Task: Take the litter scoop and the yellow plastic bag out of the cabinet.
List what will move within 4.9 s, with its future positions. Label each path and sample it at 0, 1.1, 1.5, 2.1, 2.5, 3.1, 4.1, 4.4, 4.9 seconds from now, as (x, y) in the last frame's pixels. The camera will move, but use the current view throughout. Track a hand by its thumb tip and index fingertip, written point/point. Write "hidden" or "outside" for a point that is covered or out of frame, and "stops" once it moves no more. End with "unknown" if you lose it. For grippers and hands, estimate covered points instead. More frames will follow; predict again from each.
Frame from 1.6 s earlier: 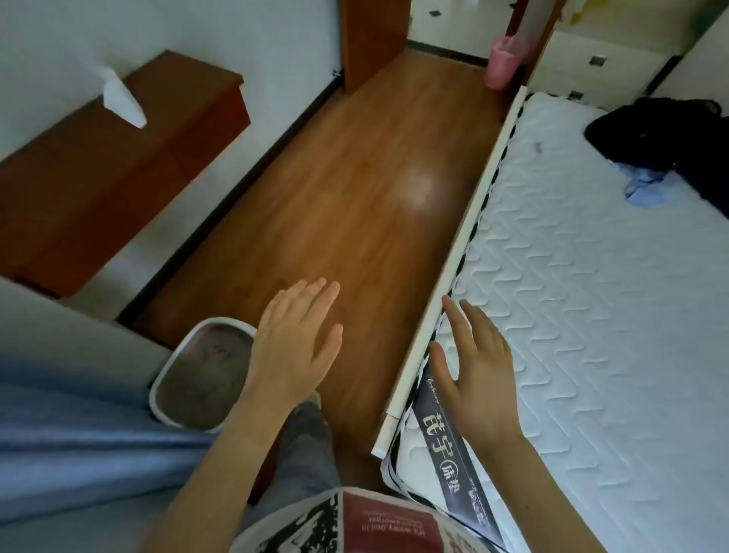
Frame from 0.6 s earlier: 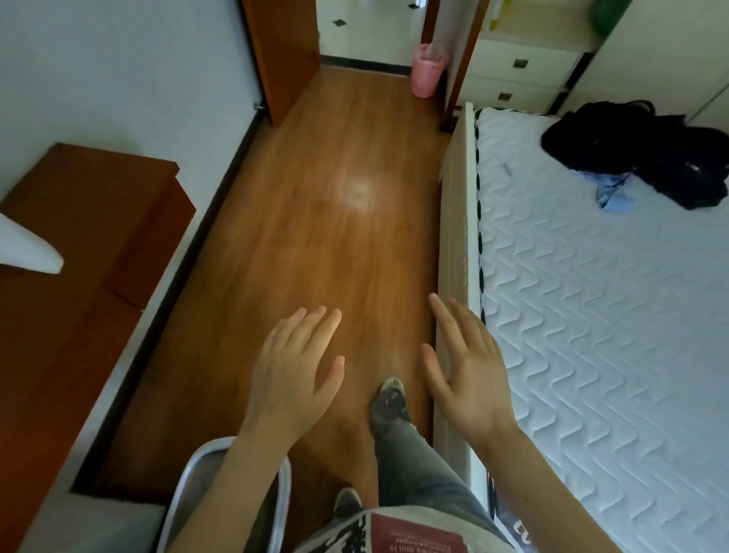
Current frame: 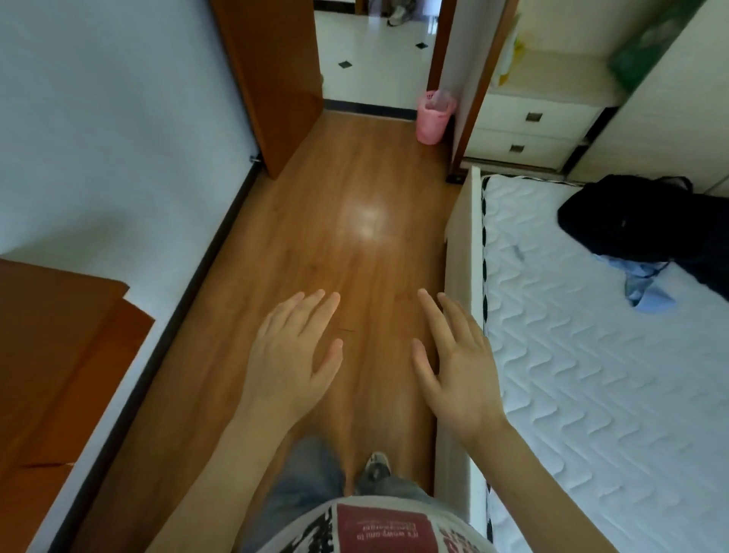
white printed cat litter bag: (508, 57) (508, 57) (508, 57) (508, 57) (508, 57) (508, 57) (508, 57) (508, 57) (511, 21)
left hand: (336, 338)/(333, 297) (389, 74)/(395, 69) (440, 13)/(445, 11) outside outside outside outside outside (524, 3)/(510, 14)
right hand: (418, 338)/(427, 293) (422, 85)/(431, 82) (468, 35)/(477, 33) outside/(505, 5) outside outside outside outside outside

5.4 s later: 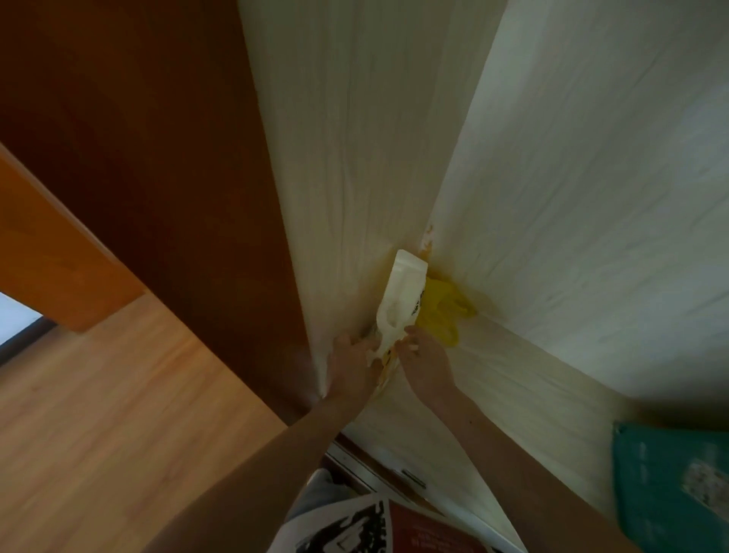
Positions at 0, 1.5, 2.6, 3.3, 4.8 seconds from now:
grey-blue litter scoop: hidden (397, 352) (397, 352) (395, 353) (511, 363)
white printed cat litter bag: (396, 314) (394, 343) (392, 319) (395, 316) (403, 335)
left hand: (377, 356)/(375, 344) (390, 334)/(387, 327) (402, 333)/(395, 329) (397, 351)/(386, 341) (431, 358)/(443, 361)
right hand: (398, 341)/(405, 327) (449, 367)/(445, 382) (441, 339)/(456, 317) (437, 340)/(444, 318) (433, 342)/(416, 348)

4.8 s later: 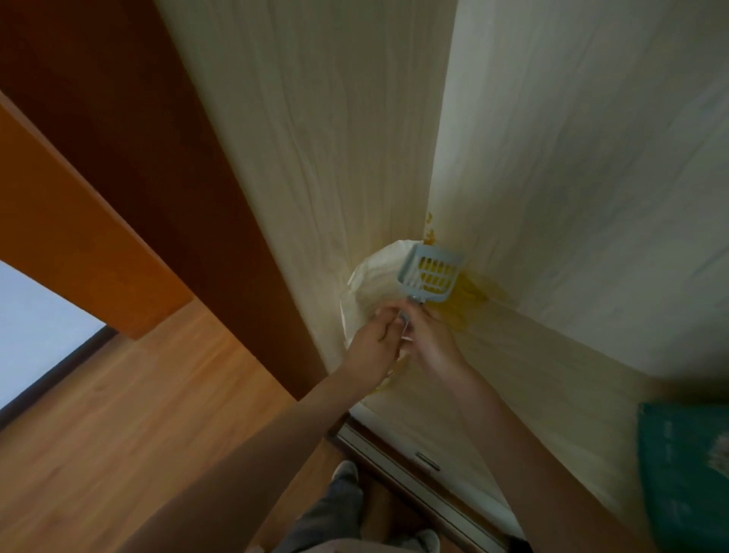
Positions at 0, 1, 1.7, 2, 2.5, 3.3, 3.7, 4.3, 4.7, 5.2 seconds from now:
grey-blue litter scoop: (424, 285) (439, 269) (466, 282) (502, 301) (505, 323) (505, 294) (567, 244) (591, 277) (569, 310) (594, 323)
yellow plastic bag: (461, 299) (461, 299) (461, 299) (461, 299) (449, 285) (456, 276) (492, 233) (469, 303) (478, 347) (480, 356)
right hand: (402, 302)/(386, 307) (440, 313)/(433, 316) (458, 325)/(453, 326) (497, 339)/(480, 345) (493, 356)/(478, 358) (497, 333)/(481, 333) (554, 290)/(539, 297) (535, 299)/(547, 312) (481, 331)/(506, 328) (502, 321)/(521, 328)

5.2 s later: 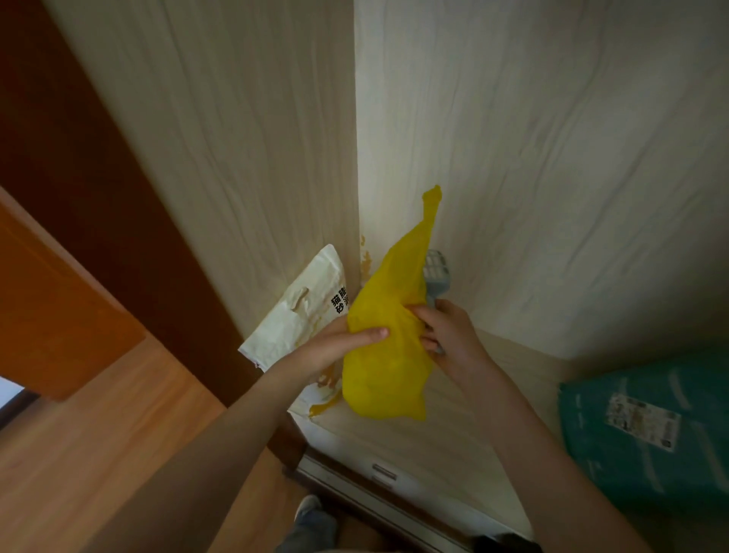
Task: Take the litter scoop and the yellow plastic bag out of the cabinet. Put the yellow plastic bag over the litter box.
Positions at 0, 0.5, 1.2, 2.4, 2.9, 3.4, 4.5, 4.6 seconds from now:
grey-blue litter scoop: (436, 282) (439, 309) (197, 490) outside outside hidden hidden hidden
yellow plastic bag: (388, 336) (356, 366) outside outside outside hidden hidden hidden
left hand: (397, 330)/(389, 311) (350, 349)/(341, 347) outside outside outside outside unknown
right hand: (408, 308)/(422, 312) (435, 336)/(447, 350) (223, 515)/(246, 521) outside outside outside unknown

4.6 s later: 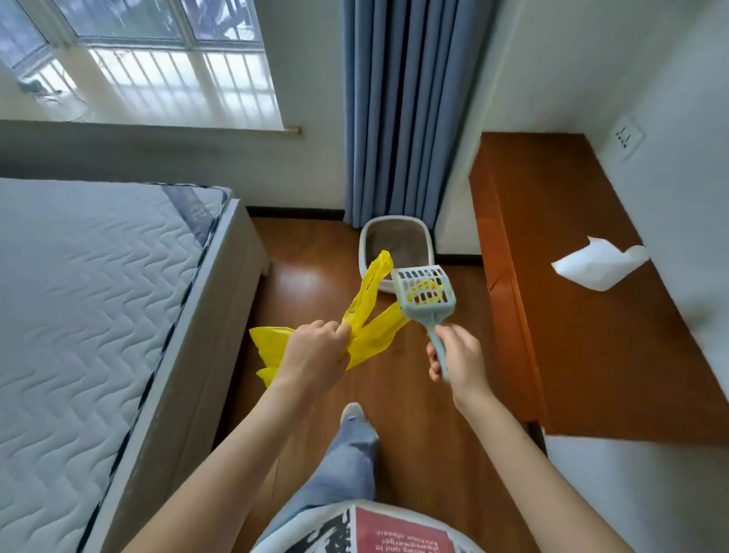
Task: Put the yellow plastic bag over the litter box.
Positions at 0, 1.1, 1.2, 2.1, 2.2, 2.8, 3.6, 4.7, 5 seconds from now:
grey-blue litter scoop: (426, 307) (421, 113) (417, 119) (401, 222) (400, 225) (401, 245) (395, 242) (412, 260) (406, 256)
yellow plastic bag: (347, 337) (366, 151) (369, 151) (379, 230) (379, 232) (376, 231) (373, 225) (384, 232) (385, 234)
left hand: (331, 372)/(334, 356) (358, 164)/(357, 153) (362, 160)/(359, 153) (377, 226)/(375, 226) (379, 227)/(376, 228) (374, 229)/(371, 229) (371, 224)/(367, 223) (381, 231)/(377, 229) (382, 232)/(378, 231)
right hand: (436, 329)/(428, 339) (425, 139)/(423, 142) (421, 143)/(419, 146) (403, 232)/(404, 236) (403, 234)/(404, 239) (406, 249)/(409, 248) (400, 247)/(403, 246) (417, 262)/(420, 257) (412, 260)/(418, 261)

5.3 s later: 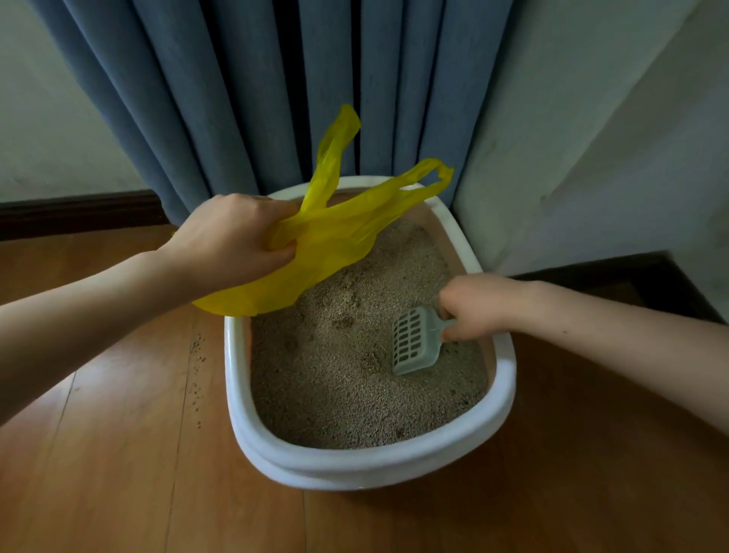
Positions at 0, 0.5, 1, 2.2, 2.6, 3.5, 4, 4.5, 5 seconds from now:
yellow plastic bag: (313, 245) (316, 252) (329, 249) (342, 264) (331, 282) (390, 267) (357, 282) (328, 248) (317, 242)
left hand: (297, 241)/(290, 232) (302, 248)/(298, 231) (363, 260)/(359, 219) (292, 196)/(292, 154) (322, 234)/(334, 205) (355, 228)/(356, 204) (277, 209)/(291, 206) (240, 219)/(256, 205) (220, 203)/(234, 195)
right hand: (441, 333)/(464, 325) (447, 328)/(460, 326) (347, 214)/(337, 208) (416, 206)/(390, 195) (419, 179)/(416, 178) (403, 210)/(395, 218) (375, 281)/(372, 265) (415, 242)/(402, 232) (364, 260)/(360, 262)

